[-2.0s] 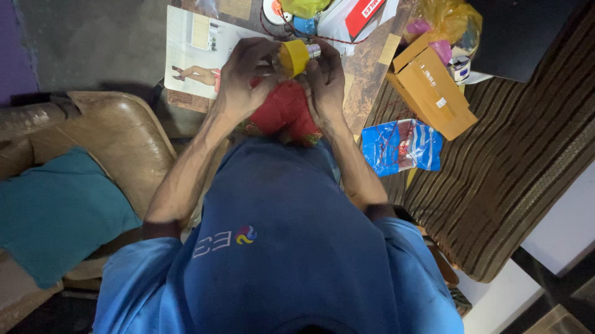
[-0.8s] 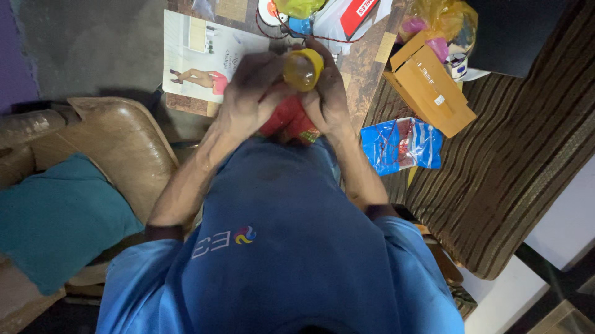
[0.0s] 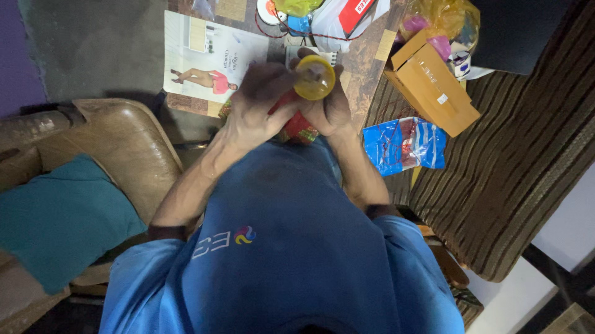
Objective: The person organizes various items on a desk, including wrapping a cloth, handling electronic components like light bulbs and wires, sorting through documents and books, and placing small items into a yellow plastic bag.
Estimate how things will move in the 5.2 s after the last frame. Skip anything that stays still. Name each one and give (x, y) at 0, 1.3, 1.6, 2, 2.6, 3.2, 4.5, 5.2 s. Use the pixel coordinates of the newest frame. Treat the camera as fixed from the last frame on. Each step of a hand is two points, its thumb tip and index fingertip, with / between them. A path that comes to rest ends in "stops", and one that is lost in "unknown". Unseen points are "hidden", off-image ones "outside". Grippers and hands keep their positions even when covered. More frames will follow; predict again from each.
yellow light bulb: (313, 77) (368, 58) (410, 30) (416, 14) (397, 12) (399, 18) (353, 27) (345, 35)
blue light bulb: (298, 24) (298, 24) (298, 24) (298, 24) (298, 24) outside (316, 20) (315, 23)
red and yellow patterned cloth: (294, 123) (316, 99) (328, 77) (331, 51) (342, 33) stops
left hand: (298, 99)/(300, 72) (298, 80)/(299, 72) (298, 56)/(300, 50) (303, 36)/(305, 28) (287, 1)/outside outside (314, 7)/outside (310, 5)/outside
right hand: (341, 66)/(303, 52) (382, 56)/(359, 37) (427, 29)/(391, 4) (433, 5)/outside outside outside (349, 8)/outside (345, 11)/outside

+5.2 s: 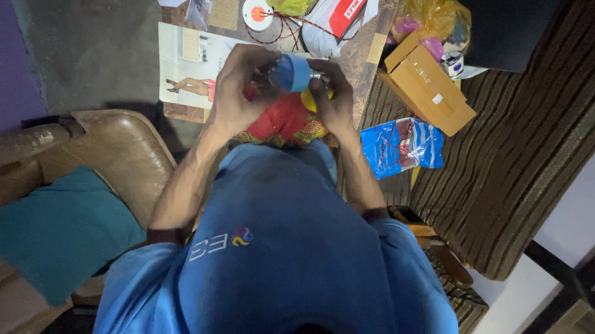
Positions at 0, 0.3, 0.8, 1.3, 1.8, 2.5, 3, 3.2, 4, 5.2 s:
yellow light bulb: (314, 100) (313, 115) (320, 126) (324, 128) (325, 131) (313, 138) (318, 84) (321, 80) (317, 84) (381, 91)
blue light bulb: (292, 73) (311, 91) (326, 102) (332, 104) (335, 106) (328, 107) (303, 96) (298, 97) (294, 87) (359, 103)
red and yellow patterned cloth: (281, 121) (281, 121) (281, 121) (281, 121) (281, 121) (281, 121) (281, 121) (281, 121) (281, 121) (301, 116)
left hand: (276, 89)/(275, 54) (294, 110)/(294, 78) (312, 124)/(311, 89) (319, 129)/(316, 91) (325, 133)/(321, 93) (329, 129)/(318, 95) (290, 107)/(294, 71) (281, 98)/(293, 75) (280, 102)/(291, 68) (303, 139)/(304, 89)
right hand: (312, 81)/(312, 63) (312, 88)/(310, 75) (329, 95)/(313, 84) (329, 98)/(315, 89) (331, 102)/(314, 87) (311, 108)/(300, 101) (313, 88)/(311, 66) (340, 78)/(329, 50) (329, 83)/(319, 56) (373, 79)/(394, 70)

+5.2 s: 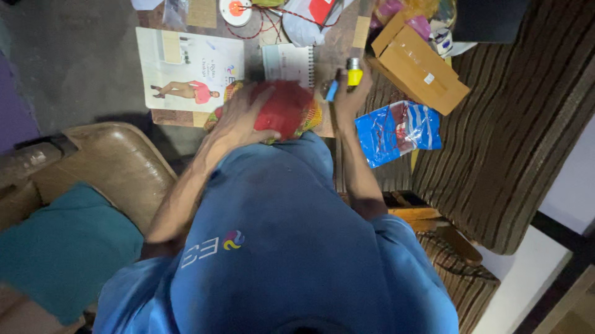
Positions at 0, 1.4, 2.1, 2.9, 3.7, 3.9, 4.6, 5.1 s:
yellow light bulb: (354, 74) (359, 25) stops
blue light bulb: (332, 90) hidden hidden (373, 66) stops
red and yellow patterned cloth: (274, 111) (286, 64) (410, 73) (461, 88) stops
white E3 booklet with a man on the cover: (192, 71) (192, 71) (192, 71) (192, 71) (192, 71) (192, 71) (192, 71) (232, 46)
white bag with black print: hidden hidden outside outside outside outside outside (269, 46)
left hand: (278, 135)/(272, 82) (232, 89)/(231, 45) (349, 93)/(352, 32) (205, 74)/(189, 53) unknown
right hand: (344, 63)/(365, 50) (350, 46)/(352, 27) (431, 78)/(437, 64) outside (201, 142)/(222, 119) (220, 136)/(244, 120) outside (275, 52)/(290, 66)

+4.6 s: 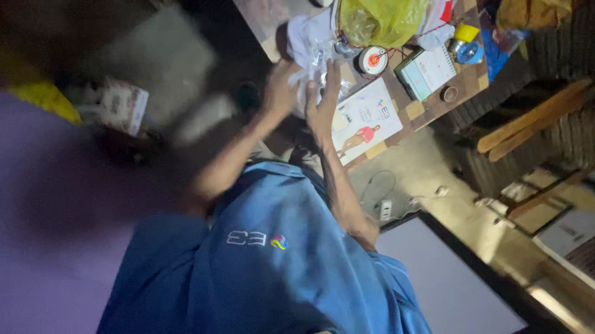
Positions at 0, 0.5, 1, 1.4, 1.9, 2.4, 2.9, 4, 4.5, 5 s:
white E3 booklet with a man on the cover: (363, 121) (367, 114) (371, 109) (383, 94) (446, 133) (433, 47) outside (390, 14) outside outside
white bag with black print: (311, 51) (374, 103) (300, 83) (312, 82) (305, 56) (292, 32) stops
left hand: (306, 75)/(308, 59) (365, 107)/(368, 95) (335, 108)/(360, 93) (345, 90)/(358, 63) (355, 73)/(365, 43) (383, 57)/(377, 52) outside unknown
right hand: (309, 73)/(330, 46) (387, 106)/(396, 103) (386, 115)/(398, 112) (377, 90)/(378, 89) (448, 152)/(451, 144) (449, 71)/(459, 59) (424, 16)/(428, 12) (420, 33)/(428, 27) (405, 17)/(416, 13) (402, 16)/(413, 15)

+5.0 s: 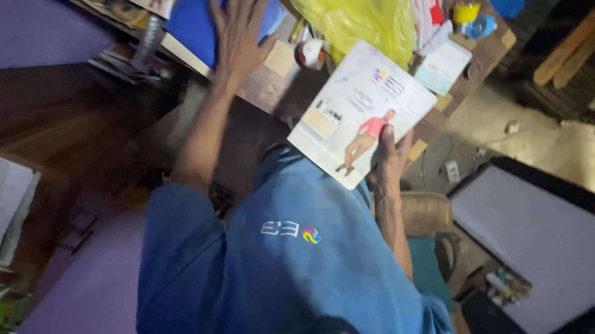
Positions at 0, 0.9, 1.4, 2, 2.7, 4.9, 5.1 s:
blue light bulb: (481, 27) (481, 27) (481, 27) (481, 27) (481, 27) (390, 89) (403, 89)
white E3 booklet with a man on the cover: (363, 113) (373, 106) (369, 114) (359, 102) (217, 12) outside outside
yellow-green plastic bag: (364, 25) (364, 25) (364, 25) (364, 25) (364, 25) outside outside
stack of books with blue top cover: (214, 28) (221, 29) (215, 25) (208, 20) (193, 1) stops
left hand: (278, 32)/outside (293, 37)/outside unknown
right hand: (389, 127)/(399, 110) (402, 121)/(410, 105) (394, 129)/(404, 115) (386, 114)/(394, 101) (224, 16)/outside (392, 86)/(415, 67) (397, 73)/(421, 52)

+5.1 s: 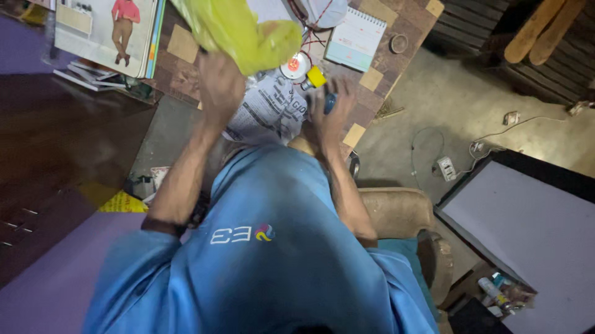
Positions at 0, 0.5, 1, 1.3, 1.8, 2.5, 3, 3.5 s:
blue light bulb: (329, 102) hidden hidden hidden hidden (346, 101) stops
white bag with black print: (270, 109) (270, 109) (270, 109) (270, 109) (270, 109) (270, 109) (289, 107) (257, 84)
yellow-green plastic bag: (242, 35) (250, 63) (263, 54) (270, 60) (245, 65) (255, 33) (410, 166) (505, 247)
left hand: (244, 72)/(239, 73) (257, 107)/(254, 95) (175, 79)/(162, 77) (196, 120)/(184, 102) (226, 122)/(223, 111) (196, 107)/(175, 63) (278, 132)/(286, 100) (235, 99)/(238, 83)
right hand: (315, 89)/(333, 71) (300, 108)/(303, 89) (372, 97)/(381, 87) (373, 102)/(391, 77) (298, 111)/(342, 49) (404, 34)/outside unknown

